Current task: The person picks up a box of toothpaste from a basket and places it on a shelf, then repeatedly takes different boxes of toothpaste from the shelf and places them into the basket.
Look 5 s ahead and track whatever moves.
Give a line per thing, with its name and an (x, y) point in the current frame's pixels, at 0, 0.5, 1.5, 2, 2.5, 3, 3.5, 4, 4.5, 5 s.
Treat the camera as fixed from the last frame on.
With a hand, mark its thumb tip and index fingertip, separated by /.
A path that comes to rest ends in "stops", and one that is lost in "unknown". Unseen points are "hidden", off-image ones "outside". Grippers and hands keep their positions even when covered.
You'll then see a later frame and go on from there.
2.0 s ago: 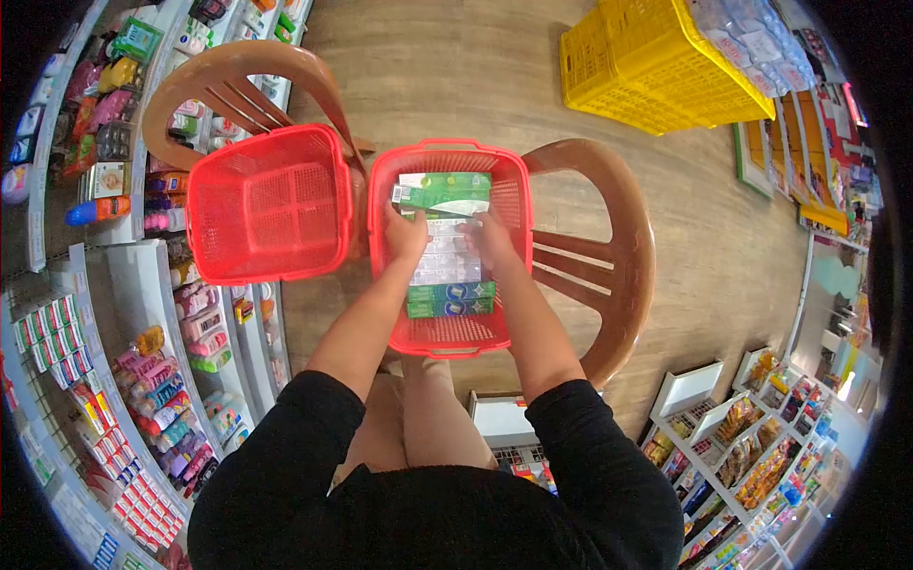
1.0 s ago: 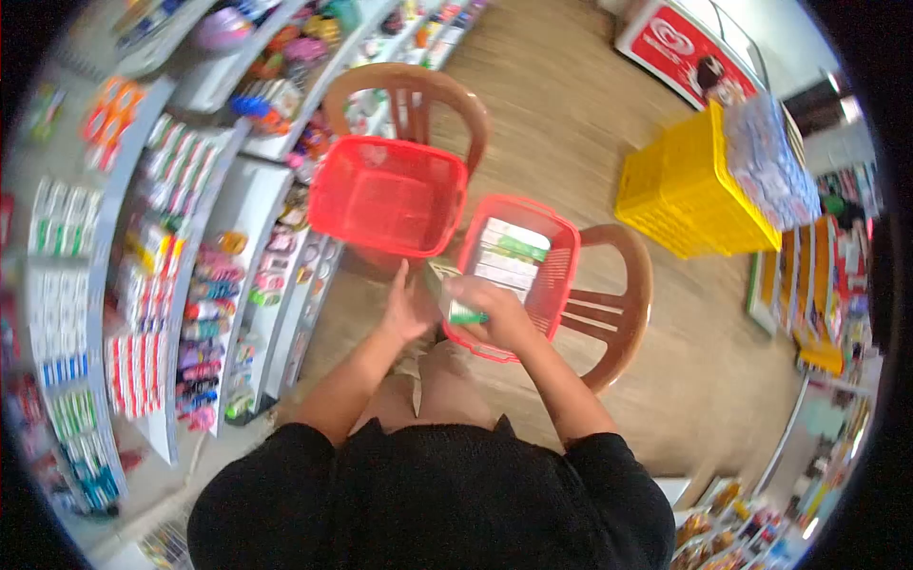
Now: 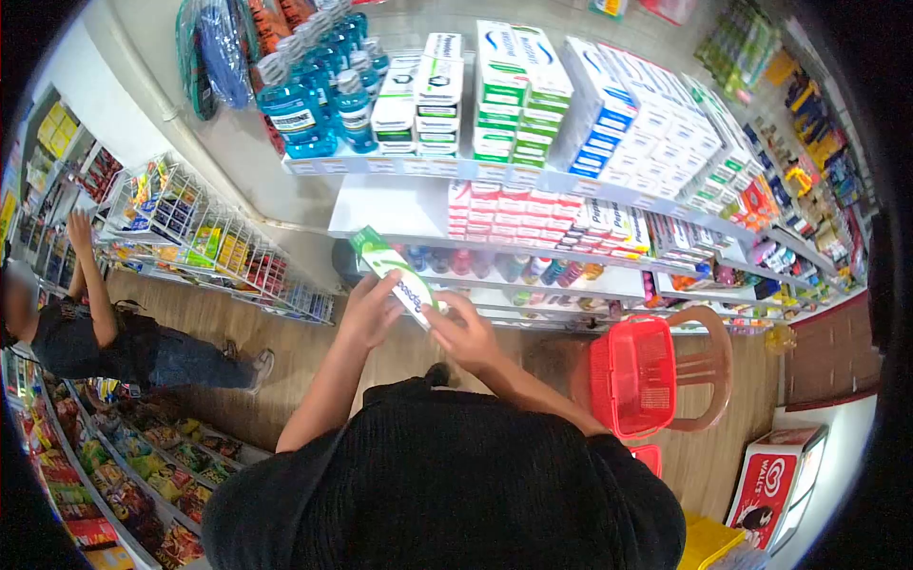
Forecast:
green and white Pepsodent toothpaste box: (395, 276) (423, 208) (431, 207) hidden hidden hidden hidden hidden hidden (430, 204)
green and white Pepsodent toothpaste box: (619, 475) (619, 475) (619, 475) (619, 475) (619, 475) (621, 476) (628, 477) (649, 481) (625, 404) (467, 322)
left hand: (393, 271)/(398, 263) (426, 197)/(424, 193) (432, 215)/(423, 214) (489, 323)/(472, 288) (573, 470)/(572, 467) (632, 465)/(626, 456) (633, 470)/(628, 465) (647, 487)/(651, 458) (643, 364)/(650, 378) (422, 286)/(429, 267)
right hand: (434, 328)/(422, 309) (445, 281)/(445, 261) (511, 343)/(520, 329) (558, 424)/(569, 417) (588, 504)/(594, 504) (629, 493)/(626, 495) (640, 489)/(634, 493) (667, 497)/(664, 503) (618, 446)/(628, 430) (523, 353)/(514, 347)

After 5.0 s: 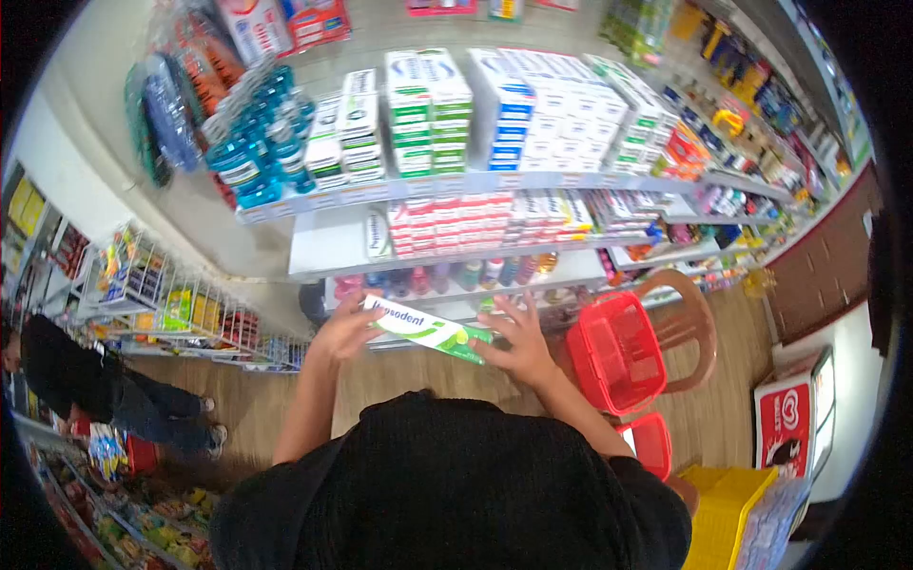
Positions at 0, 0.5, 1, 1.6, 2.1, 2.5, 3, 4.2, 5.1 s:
green and white Pepsodent toothpaste box: (427, 329) (326, 288) (371, 233) stops
green and white Pepsodent toothpaste box: (635, 448) (635, 448) (635, 448) (635, 448) (635, 448) (635, 448) (635, 448) (627, 451) (667, 433)
left hand: (378, 303)/(382, 286) (317, 331)/(330, 310) (366, 224)/(364, 221) (375, 227)/(378, 224) (377, 226)/(380, 223) (377, 230)/(380, 226) (380, 292)/(373, 278) (636, 439)/(625, 443) (656, 405)/(656, 428)
right hand: (485, 345)/(473, 340) (369, 266)/(350, 243) (374, 283)/(382, 249) (375, 280)/(395, 246) (376, 278)/(395, 248) (376, 276)/(396, 246) (438, 346)/(446, 320) (639, 463)/(634, 464) (676, 435)/(695, 420)

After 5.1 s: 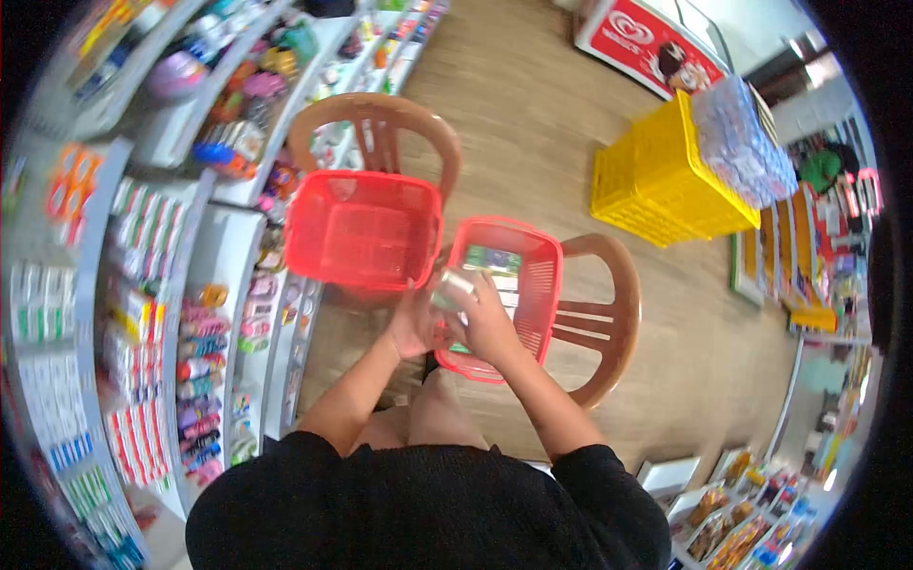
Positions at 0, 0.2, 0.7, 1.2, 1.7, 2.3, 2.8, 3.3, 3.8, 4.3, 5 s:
green and white Pepsodent toothpaste box: (454, 292) (281, 427) (182, 538) (175, 567) (146, 503) (148, 487) (144, 502) (144, 502) (146, 493) stops
left hand: (408, 277)/(448, 282) (297, 289)/(342, 279) (223, 500)/(222, 472) (208, 553)/(199, 533) (144, 485)/(140, 473) (143, 478)/(141, 465) (138, 491)/(134, 477) (141, 493)/(135, 479) (147, 493)/(145, 475) (154, 507)/(153, 486) (157, 510)/(154, 490)
right hand: (448, 311)/(444, 274) (386, 409)/(359, 412) (216, 454)/(191, 458) (187, 498)/(164, 488) (183, 498)/(157, 478) (182, 502)/(156, 476) (177, 503)/(150, 473) (179, 509)/(150, 478) stops

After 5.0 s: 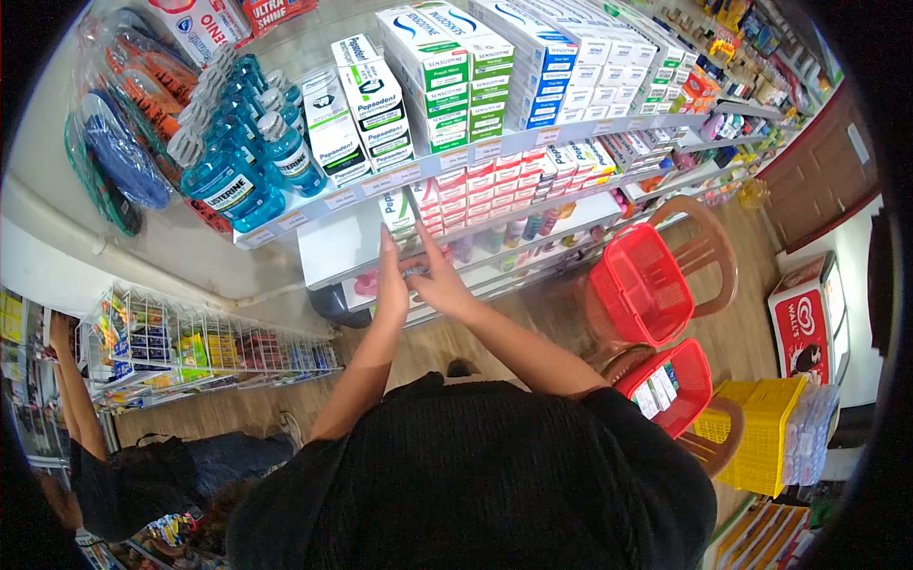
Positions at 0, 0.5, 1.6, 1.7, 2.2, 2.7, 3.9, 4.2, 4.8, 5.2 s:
Pepsodent herbal toothpaste box: hidden hidden (668, 384) (668, 384) (663, 391) (687, 361) (375, 246) (387, 216) (392, 207) (389, 206)
left hand: (388, 236)/(384, 223) (391, 245)/(386, 229) (623, 387)/(613, 382) (650, 390)/(640, 384) (660, 389)/(655, 387) (665, 352)/(673, 368) (365, 243)/(360, 222) (372, 203)/(374, 199) (374, 201)/(372, 192) (374, 198)/(373, 189)
right hand: (411, 275)/(423, 218) (414, 281)/(424, 227) (644, 418)/(639, 412) (662, 420)/(659, 416) (666, 398)/(662, 408) (689, 369)/(700, 353) (404, 288)/(392, 269) (407, 243)/(392, 222) (405, 222)/(396, 196) (404, 214)/(397, 190)

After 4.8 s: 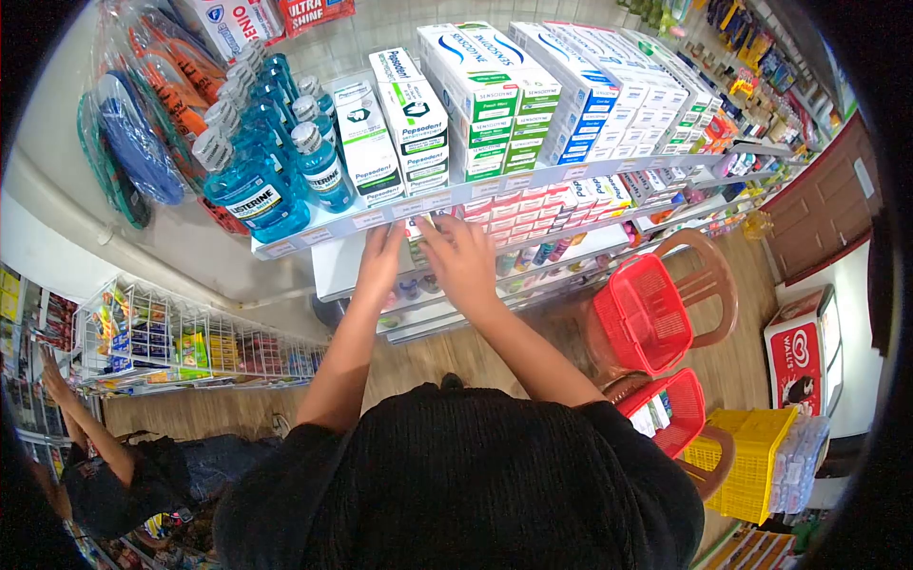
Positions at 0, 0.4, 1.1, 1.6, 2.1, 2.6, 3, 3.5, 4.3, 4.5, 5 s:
left hand: (398, 220)/(394, 210) (398, 217)/(395, 207) (407, 224)/(397, 214) (418, 234)/(401, 213) (420, 243)/(393, 216) (459, 261)/(437, 231) (460, 258)/(440, 232) (460, 260)/(444, 230) (461, 262)/(444, 234) (464, 278)/(450, 246) (559, 419)/(554, 403)
right hand: (429, 246)/(424, 219) (429, 238)/(424, 214) (442, 240)/(430, 216) (438, 242)/(428, 217) (444, 244)/(436, 218) (462, 249)/(460, 217) (461, 253)/(459, 220) (465, 260)/(469, 228) (467, 267)/(468, 230) (498, 283)/(500, 254) (599, 433)/(606, 425)

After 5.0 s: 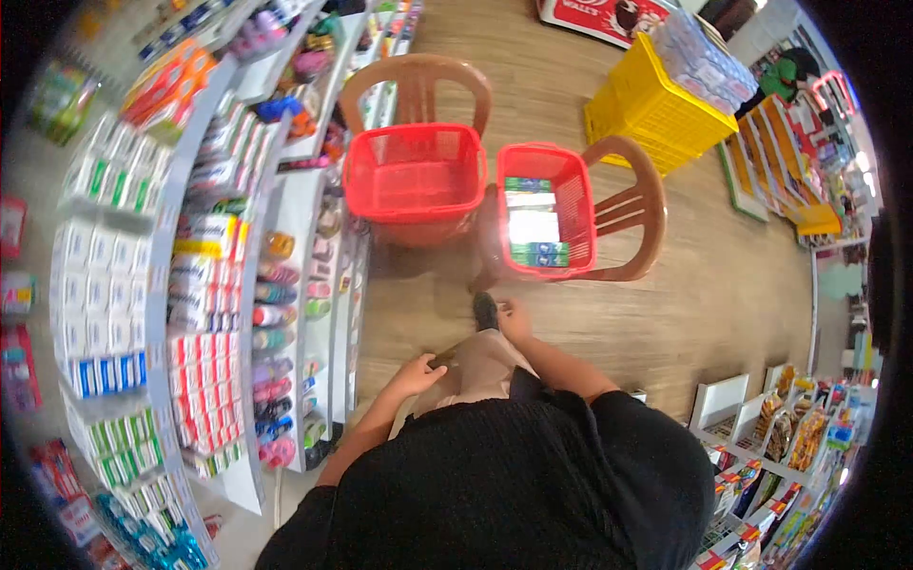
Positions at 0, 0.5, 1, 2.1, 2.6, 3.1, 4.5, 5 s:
Pepsodent herbal toothpaste box: (531, 202) (531, 202) (531, 204) (429, 247) (268, 491) (213, 502) (202, 477) (200, 476)
left hand: (444, 367)/(431, 352) (527, 205)/(503, 209) (530, 189)/(533, 209) (372, 230)/(381, 218) (287, 497)/(269, 481) (218, 514)/(206, 498) (200, 482)/(202, 477) (219, 482)/(196, 479)
right hand: (497, 310)/(495, 296) (561, 203)/(560, 204) (537, 205)/(547, 207) (473, 264)/(464, 249) (308, 478)/(291, 481) (236, 498)/(222, 510) (195, 478)/(184, 466) (196, 475)/(182, 462)

